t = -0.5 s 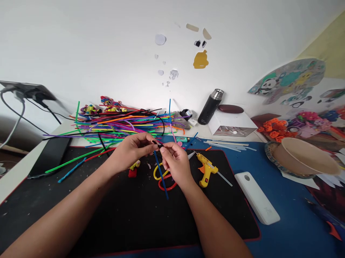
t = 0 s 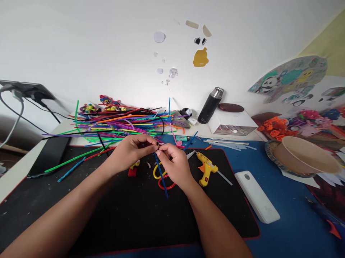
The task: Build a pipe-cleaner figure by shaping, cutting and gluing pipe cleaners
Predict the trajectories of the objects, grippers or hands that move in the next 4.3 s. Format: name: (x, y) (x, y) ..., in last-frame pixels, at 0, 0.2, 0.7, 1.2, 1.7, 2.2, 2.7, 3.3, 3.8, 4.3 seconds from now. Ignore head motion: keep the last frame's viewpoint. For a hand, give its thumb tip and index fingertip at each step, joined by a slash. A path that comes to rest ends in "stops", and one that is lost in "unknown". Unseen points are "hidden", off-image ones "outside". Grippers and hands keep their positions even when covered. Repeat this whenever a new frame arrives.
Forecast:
right hand: (158, 151)/(159, 155) (157, 151)/(158, 155) (162, 144)/(162, 147) (162, 145)/(162, 148) (152, 157)/(155, 161) (155, 152)/(157, 156) (155, 152)/(156, 155) (160, 146)/(162, 150) (159, 151)/(159, 154) (161, 146)/(162, 148)

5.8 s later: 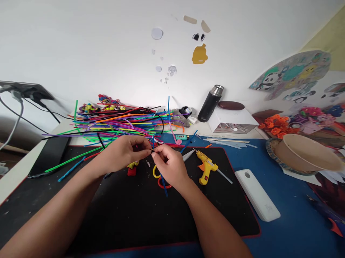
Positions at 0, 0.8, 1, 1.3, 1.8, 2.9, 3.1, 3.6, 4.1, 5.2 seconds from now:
short black pipe cleaner piece: (152, 150) (157, 146) (155, 148) (150, 153) (156, 148) (157, 147) (157, 147) (156, 148) (156, 145) (159, 146)
left hand: (153, 152)/(149, 154) (160, 146)/(156, 147) (156, 148)/(154, 150) (153, 155)/(149, 157) (157, 150)/(153, 151) (157, 147)/(154, 149) (156, 148)/(154, 150) (155, 150)/(151, 154) (158, 148)/(153, 152) (158, 149)/(157, 147)
right hand: (153, 154)/(154, 156) (159, 146)/(161, 151) (156, 150)/(158, 154) (149, 156)/(154, 159) (155, 151)/(158, 154) (158, 148)/(160, 153) (157, 148)/(160, 152) (156, 150)/(158, 155) (158, 146)/(159, 151) (160, 145)/(159, 151)

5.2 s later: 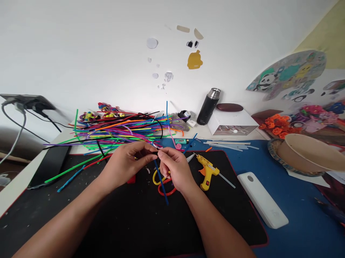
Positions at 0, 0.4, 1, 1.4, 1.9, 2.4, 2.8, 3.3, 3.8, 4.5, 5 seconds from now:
short black pipe cleaner piece: (157, 153) (157, 154) (156, 154) (157, 153) (154, 153) stops
left hand: (157, 156)/(156, 153) (156, 157)/(156, 156) (155, 158)/(154, 160) (158, 158)/(156, 155) (155, 156)/(151, 158) (154, 153)/(148, 157) stops
right hand: (158, 151)/(158, 158) (157, 152)/(158, 159) (156, 153)/(157, 159) (157, 151)/(158, 158) (155, 153)/(156, 160) (153, 156)/(154, 150) (152, 159)/(150, 157) (152, 160)/(150, 160) (151, 161)/(150, 157) (153, 158)/(153, 157) (153, 155)/(155, 159)

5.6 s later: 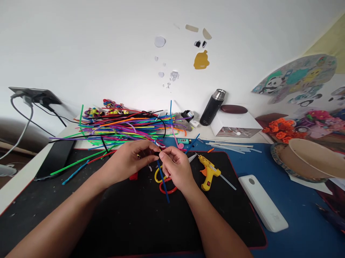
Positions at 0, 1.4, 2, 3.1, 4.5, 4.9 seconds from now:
short black pipe cleaner piece: (158, 153) (158, 153) (158, 153) (159, 152) (157, 152) (146, 160)
left hand: (157, 157)/(159, 154) (157, 155)/(157, 154) (158, 158)/(159, 155) (155, 155)/(158, 153) (158, 155)/(155, 153) (149, 167)/(144, 172)

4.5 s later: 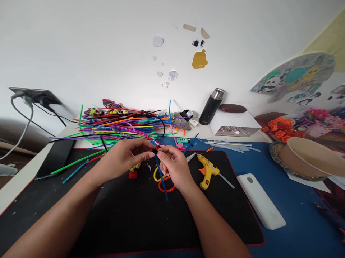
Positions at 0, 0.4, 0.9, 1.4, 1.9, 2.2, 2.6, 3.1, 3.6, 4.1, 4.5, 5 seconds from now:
short black pipe cleaner piece: (155, 151) (144, 159) (148, 184) stops
straight blue pipe cleaner: (161, 173) (161, 173) (161, 173) (161, 173) (161, 173) (161, 173) (161, 172) (149, 156) (156, 166) (156, 162) (159, 161) (159, 163)
left hand: (156, 153)/(154, 152) (147, 165)/(143, 171) (148, 184)/(148, 188) (144, 181)/(145, 183) (140, 158)/(140, 158) (156, 148)/(160, 148) (161, 148)/(160, 151) (152, 134)/(150, 134) (159, 153)/(160, 155) (157, 148)/(162, 150) (159, 147)/(165, 147) (132, 145)/(134, 144)
right hand: (157, 151)/(159, 155) (155, 153)/(156, 157) (155, 153)/(157, 157) (155, 152)/(157, 156) (172, 141)/(173, 146) (177, 139)/(177, 143) (175, 140)/(175, 144) (171, 142)/(170, 146) (160, 147)/(163, 153) (165, 145)/(165, 150) (169, 143)/(169, 147) (168, 142)/(166, 151)

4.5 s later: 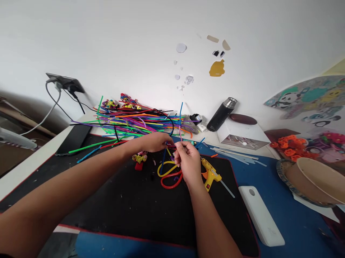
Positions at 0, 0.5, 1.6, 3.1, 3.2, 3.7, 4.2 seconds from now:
long curved black pipe cleaner: (167, 115) (167, 115) (165, 114) (172, 126) (167, 133) (159, 143) (161, 137)
left hand: (166, 145)/(171, 146) (144, 138)/(145, 138) (146, 120)/(148, 121) (166, 122)/(164, 124) (164, 131)/(160, 134) (155, 142)/(148, 148) (160, 140)/(162, 139)
right hand: (177, 141)/(176, 146) (177, 141)/(173, 149) (162, 150)/(161, 156) (172, 142)/(168, 146) (174, 141)/(171, 144) (172, 143)/(170, 143) (177, 141)/(176, 145)

